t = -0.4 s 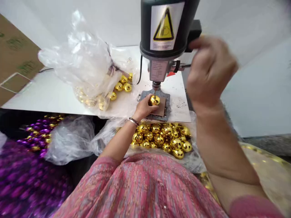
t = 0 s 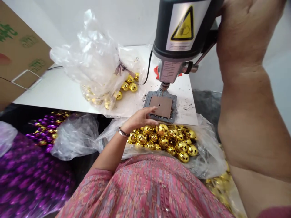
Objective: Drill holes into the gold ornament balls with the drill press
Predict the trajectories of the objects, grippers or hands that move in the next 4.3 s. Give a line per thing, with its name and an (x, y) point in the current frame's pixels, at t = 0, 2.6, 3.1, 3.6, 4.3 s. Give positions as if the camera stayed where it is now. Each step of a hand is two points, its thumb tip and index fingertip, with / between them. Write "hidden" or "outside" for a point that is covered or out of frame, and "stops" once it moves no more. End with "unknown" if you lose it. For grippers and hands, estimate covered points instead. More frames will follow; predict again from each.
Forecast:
drill press lever with red knob: hidden (224, 20) (221, 70) (207, 92) (230, 21)
gold ornament ball: (133, 87) (162, 101) (162, 101) (161, 101) (160, 113)
left hand: (156, 121)/(157, 108) (162, 107)/(162, 96) (162, 108)/(162, 96) (163, 108)/(163, 98) (163, 121)/(163, 110)

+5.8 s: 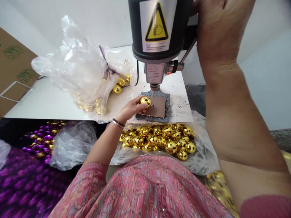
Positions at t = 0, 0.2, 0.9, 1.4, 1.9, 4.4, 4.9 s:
drill press lever with red knob: hidden (206, 17) (200, 56) (195, 85) (191, 93) (206, 18) (205, 21)
gold ornament ball: (145, 102) (149, 102) (155, 101) (155, 102) (155, 102) hidden hidden
gold ornament ball: (117, 89) (117, 89) (117, 89) (117, 89) (117, 89) (148, 102) (152, 102)
left hand: (149, 105)/(149, 100) (152, 104)/(151, 100) (157, 108)/(155, 97) (158, 108)/(156, 97) (158, 108)/(156, 97) (152, 104)/(151, 99) (154, 108)/(153, 97)

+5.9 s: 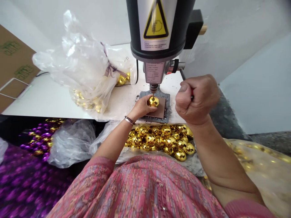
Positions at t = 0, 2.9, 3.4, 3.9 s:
gold ornament ball: (121, 80) hidden (149, 101) (154, 102)

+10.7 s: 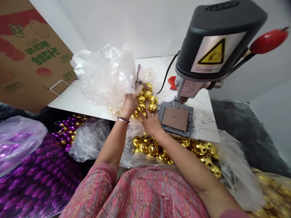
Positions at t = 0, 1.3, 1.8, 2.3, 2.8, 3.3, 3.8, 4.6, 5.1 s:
drill press lever with red knob: (268, 41) (268, 41) (268, 41) (268, 41) (268, 41) (268, 41) (268, 41) (240, 106) (230, 110)
gold ornament ball: hidden (173, 135) (171, 111) (175, 111) (177, 112) stops
left hand: (137, 98)/(135, 86) (169, 141)/(174, 129) (176, 114)/(173, 113) (177, 117)/(174, 108) (178, 119)/(174, 106) (179, 117)/(177, 107) stops
right hand: (143, 120)/(140, 112) (168, 140)/(171, 125) (194, 140)/(188, 135) (201, 141)/(194, 137) (185, 117)/(182, 111) (174, 112)/(174, 108) outside/(271, 40) (237, 88)/(225, 92) (229, 102)/(215, 91)

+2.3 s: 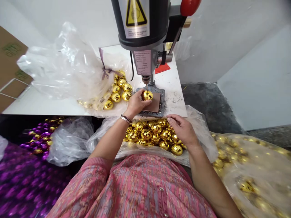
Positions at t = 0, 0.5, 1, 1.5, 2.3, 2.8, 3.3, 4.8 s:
drill press lever with red knob: (190, 5) (190, 5) (190, 5) (190, 5) (180, 75) (177, 81) (186, 57) (198, 27)
gold ornament ball: (126, 96) (126, 96) (126, 96) (126, 96) (126, 96) (126, 96) (126, 96) (135, 97)
left hand: (150, 101)/(146, 93) (151, 103)/(147, 91) (151, 100)/(149, 91) (152, 102)/(150, 93) (152, 102)/(150, 94) (152, 102)/(150, 93) (152, 103)/(150, 93) (137, 100)/(135, 92)
right hand: (169, 118)/(165, 116) (154, 99)/(153, 95) (146, 96)/(146, 93) outside/(201, 9) (173, 57)/(172, 66) (174, 73)/(167, 66) (184, 45)/(170, 44) (192, 3)/(180, 15)

